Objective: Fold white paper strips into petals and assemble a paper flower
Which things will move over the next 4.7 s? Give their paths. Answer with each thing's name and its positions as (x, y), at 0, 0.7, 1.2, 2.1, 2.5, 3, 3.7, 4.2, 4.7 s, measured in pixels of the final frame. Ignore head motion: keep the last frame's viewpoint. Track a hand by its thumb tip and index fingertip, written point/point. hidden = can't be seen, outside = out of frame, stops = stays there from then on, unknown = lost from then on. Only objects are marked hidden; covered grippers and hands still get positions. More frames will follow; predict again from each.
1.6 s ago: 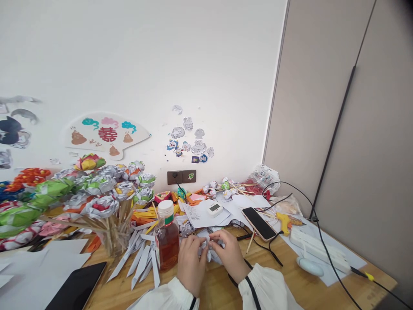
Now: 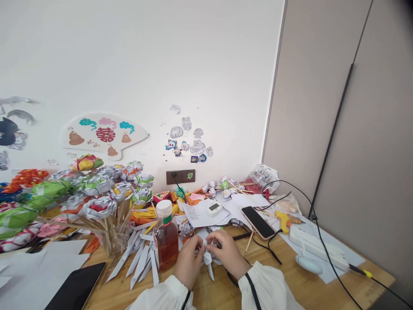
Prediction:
partly assembled white paper flower: (207, 256) (206, 255) (206, 254) (207, 262) stops
right hand: (209, 247)/(208, 242) (210, 252)/(208, 246) (208, 252)/(209, 250) (207, 256)/(204, 252) (210, 253)/(206, 254) (207, 256)/(202, 256) (208, 258)/(200, 255) (209, 256)/(201, 262) (207, 265)/(199, 260)

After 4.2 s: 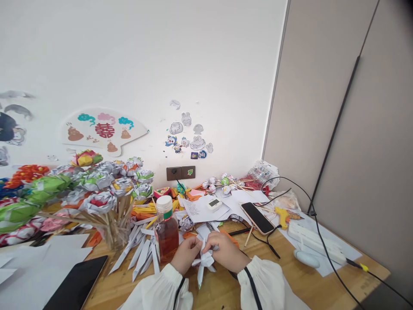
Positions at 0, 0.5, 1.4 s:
right hand: (209, 250)/(201, 256) (207, 258)/(199, 254) (203, 261)/(198, 252)

